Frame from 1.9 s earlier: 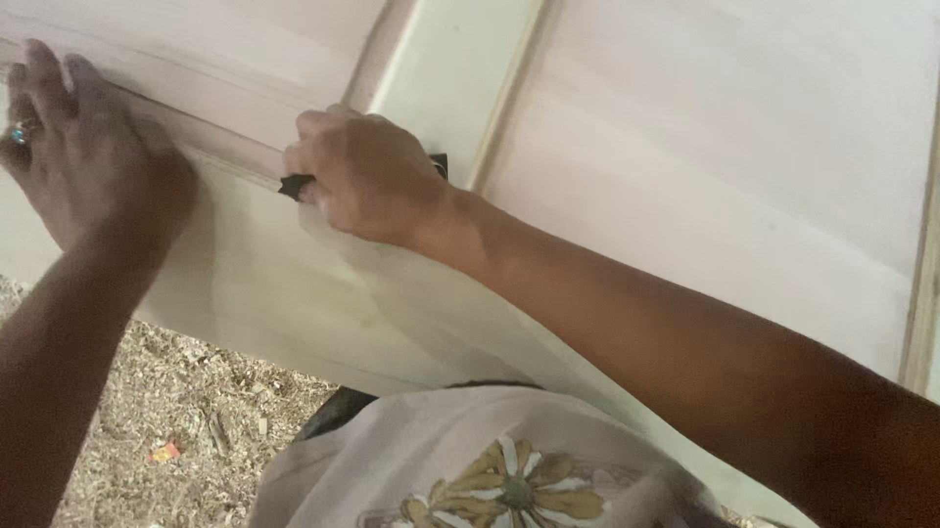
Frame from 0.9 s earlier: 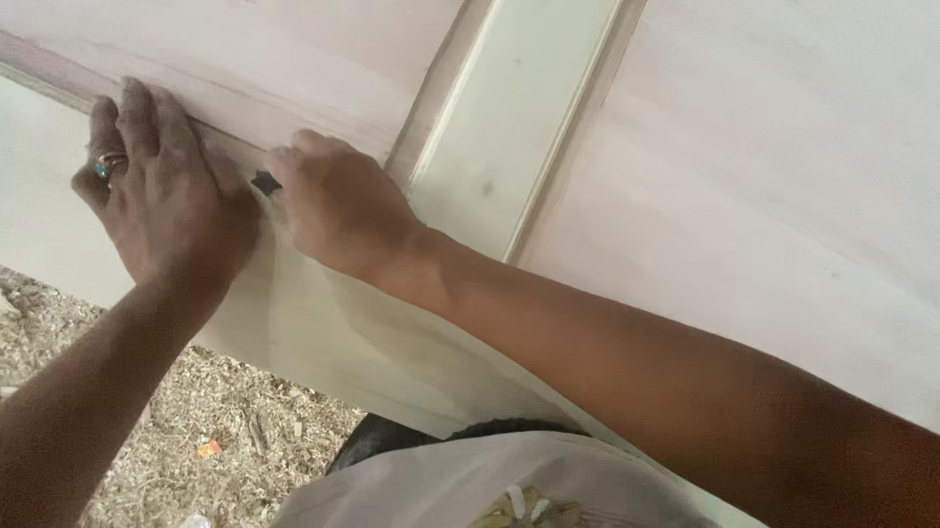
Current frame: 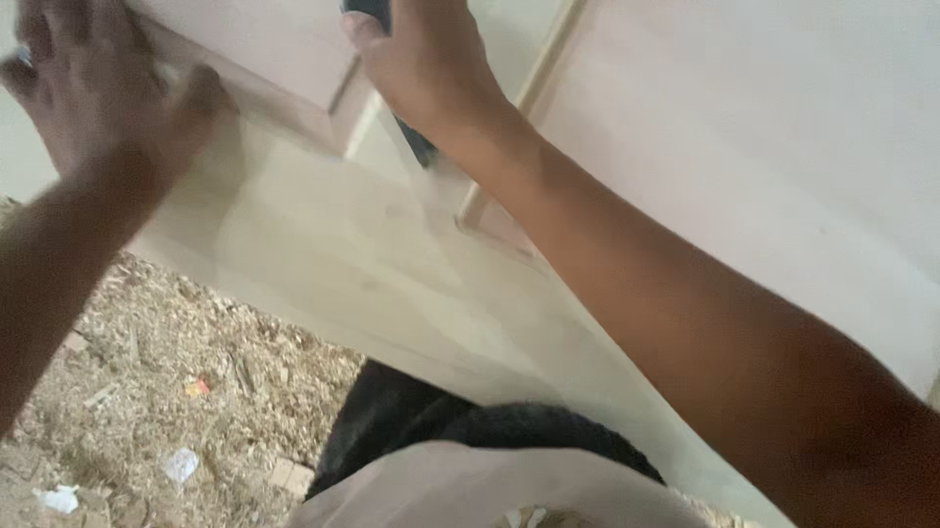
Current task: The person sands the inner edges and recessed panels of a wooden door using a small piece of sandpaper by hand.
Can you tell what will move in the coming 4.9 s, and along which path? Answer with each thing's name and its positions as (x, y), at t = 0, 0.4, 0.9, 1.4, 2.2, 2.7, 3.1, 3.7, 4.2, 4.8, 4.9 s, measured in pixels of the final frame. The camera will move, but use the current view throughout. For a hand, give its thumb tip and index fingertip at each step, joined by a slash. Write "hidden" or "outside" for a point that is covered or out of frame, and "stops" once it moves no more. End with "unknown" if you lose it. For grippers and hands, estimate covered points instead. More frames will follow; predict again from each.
small folded dark sandpaper: (394, 76) (371, 96) (414, 146) (425, 154) (364, 134) (323, 121) (471, 183) (688, 236) (871, 293) (880, 283) (894, 285)
left hand: (187, 96)/outside (241, 146)/(151, 26) (271, 139)/(214, 43) (265, 137)/(222, 62) (232, 95)/(233, 53) (224, 79)/(226, 38) (256, 116)/(198, 48) (555, 183)/(585, 129) (600, 219)/(603, 161) (596, 204)/(603, 143) (596, 202)/(602, 146)
right hand: (342, 22)/outside (377, 128)/(375, 44) (451, 211)/(400, 178) (368, 168)/(398, 111) (300, 132)/(309, 115) (285, 106)/(287, 92) (408, 191)/(418, 178) (621, 229)/(626, 217) (791, 271)/(790, 274) (812, 272)/(814, 270) (836, 271)/(837, 272)

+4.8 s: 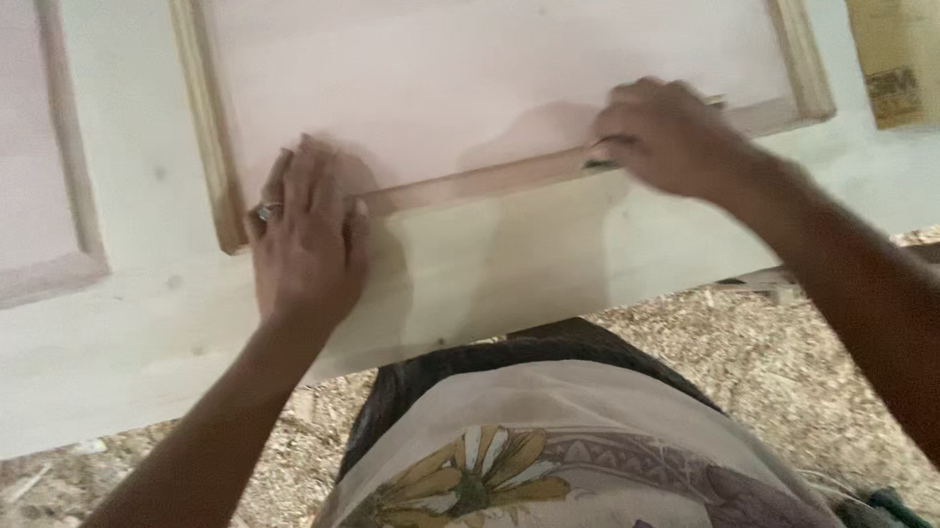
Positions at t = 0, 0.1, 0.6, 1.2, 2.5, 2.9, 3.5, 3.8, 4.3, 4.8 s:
small folded dark sandpaper: (646, 139) (659, 134) (565, 157) (482, 180) (649, 141) (557, 167) (493, 207) (643, 136) (522, 159) (601, 145)
left hand: (354, 209)/(329, 156) (352, 208)/(328, 159) (353, 210)/(324, 159) (353, 212)/(326, 166) (392, 244)/(395, 216) (397, 253)/(403, 218) (397, 251)/(408, 217) (395, 247)/(396, 221) (397, 251)/(397, 214) (396, 254)/(396, 225)
right hand: (590, 160)/(598, 155) (609, 148)/(617, 146) (516, 174)/(526, 175) (434, 201)/(449, 195) (583, 166)/(587, 163) (511, 195)/(522, 192) (450, 236)/(462, 231) (592, 153)/(595, 148) (471, 187)/(479, 188) (553, 179)/(559, 173)

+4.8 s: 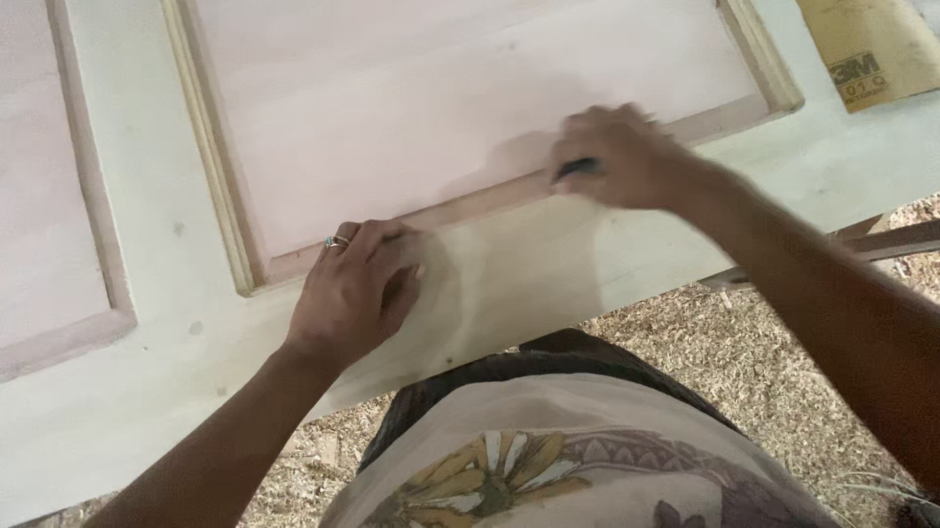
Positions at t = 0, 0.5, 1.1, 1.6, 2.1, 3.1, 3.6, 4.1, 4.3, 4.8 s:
small folded dark sandpaper: (599, 158) (517, 192) (585, 179) (541, 180) (575, 151) (632, 159) (641, 160) (609, 164) (549, 179) (601, 148)
left hand: (411, 274)/(410, 247) (419, 279)/(422, 244) (501, 249)/(502, 228) (389, 256)/(392, 243) (368, 257)/(363, 247) (373, 252)/(368, 246) (375, 253)/(375, 246) (374, 253)/(372, 245) stops
right hand: (556, 193)/(561, 188) (471, 226)/(480, 219) (534, 215)/(537, 209) (486, 211)/(495, 207) (535, 172)/(534, 166) (585, 188)/(586, 175) (588, 194)/(590, 180) (555, 200)/(559, 192) (517, 206)/(521, 197) (563, 174)/(565, 156)

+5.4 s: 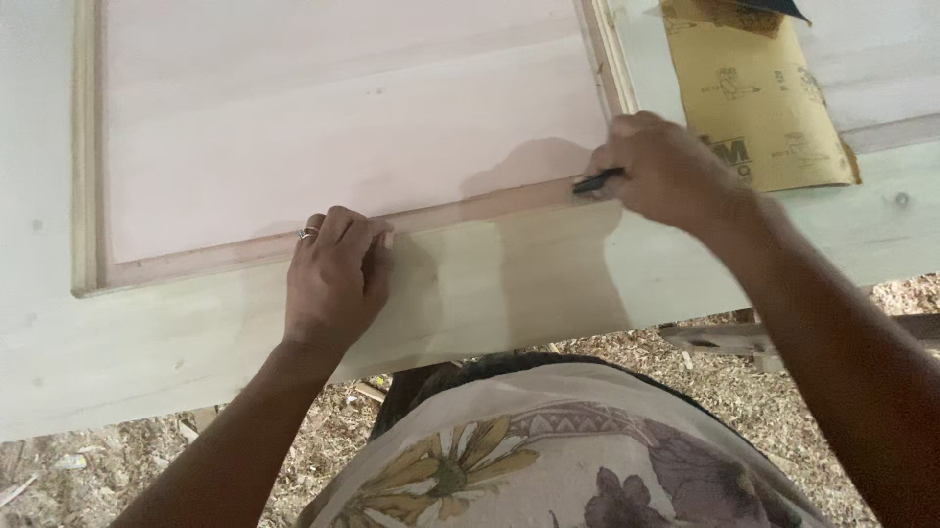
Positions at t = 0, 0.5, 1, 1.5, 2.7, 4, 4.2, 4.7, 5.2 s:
small folded dark sandpaper: (620, 179) (561, 188) (512, 186) (423, 208) (493, 207) (632, 135) (628, 137) (626, 138) (617, 192)
left hand: (383, 239)/(380, 234) (374, 240)/(372, 233) (366, 241)/(362, 230) (372, 240)/(362, 232) (382, 250)/(376, 243) (570, 195)/(562, 195) (567, 199)/(556, 199) (560, 197)/(555, 188) (531, 197)/(516, 133)
right hand: (600, 186)/(590, 178) (556, 195)/(538, 184) (504, 194)/(502, 184) (414, 215)/(414, 208) (496, 218)/(497, 203) (628, 143)/(635, 126) (626, 146)/(634, 128) (625, 144)/(634, 127) (593, 152)/(614, 146)

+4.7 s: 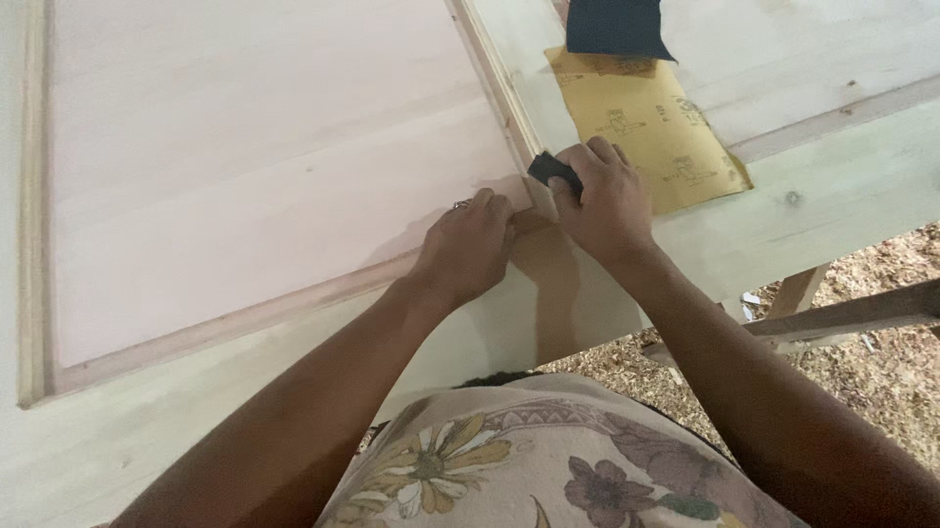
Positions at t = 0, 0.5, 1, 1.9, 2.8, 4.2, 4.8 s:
small folded dark sandpaper: (558, 176) (555, 224) (521, 172) (528, 173) (514, 143) (516, 156) (487, 162)
left hand: (505, 231)/(500, 223) (480, 233)/(461, 175) (482, 222)/(454, 168) (479, 218)/(451, 163) (479, 220)/(450, 162) (476, 222)/(447, 162) (433, 193)/(413, 149)
right hand: (558, 181)/(564, 166) (530, 190)/(548, 183) (510, 141)/(514, 124) (518, 130)/(522, 118) (501, 107)/(496, 96) (499, 122)/(499, 110) (459, 194)/(453, 158)

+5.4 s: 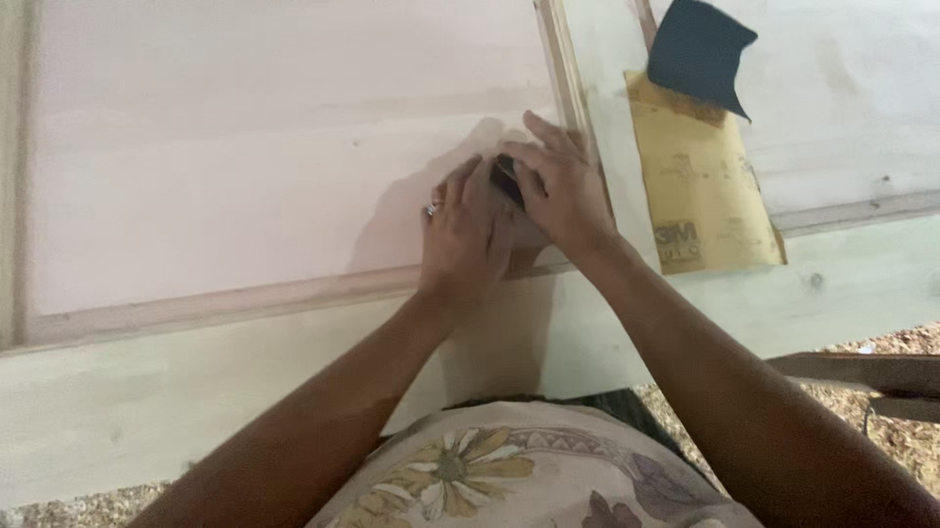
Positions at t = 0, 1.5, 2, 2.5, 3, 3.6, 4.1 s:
small folded dark sandpaper: (508, 177) (331, 169) (277, 166) (250, 207) (343, 171) (440, 148) (401, 262)
yellow 3M sandpaper sheet: (701, 179) (541, 229) (602, 125) (589, 86) stops
curled dark blue sandpaper sheet: (701, 56) (562, 35) (571, 4) (544, 20) stops
left hand: (501, 212)/(484, 162) (396, 191)/(330, 154) (339, 179)/(277, 148) (314, 218)/(248, 183) (370, 195)/(346, 180) (329, 244)/(288, 217) (303, 275)/(272, 225)
right hand: (520, 164)/(503, 139) (496, 175)/(502, 114) (541, 216)/(537, 164) (485, 234)/(468, 190) (454, 223)/(449, 176) (450, 185)/(452, 161) (424, 289)/(396, 248)

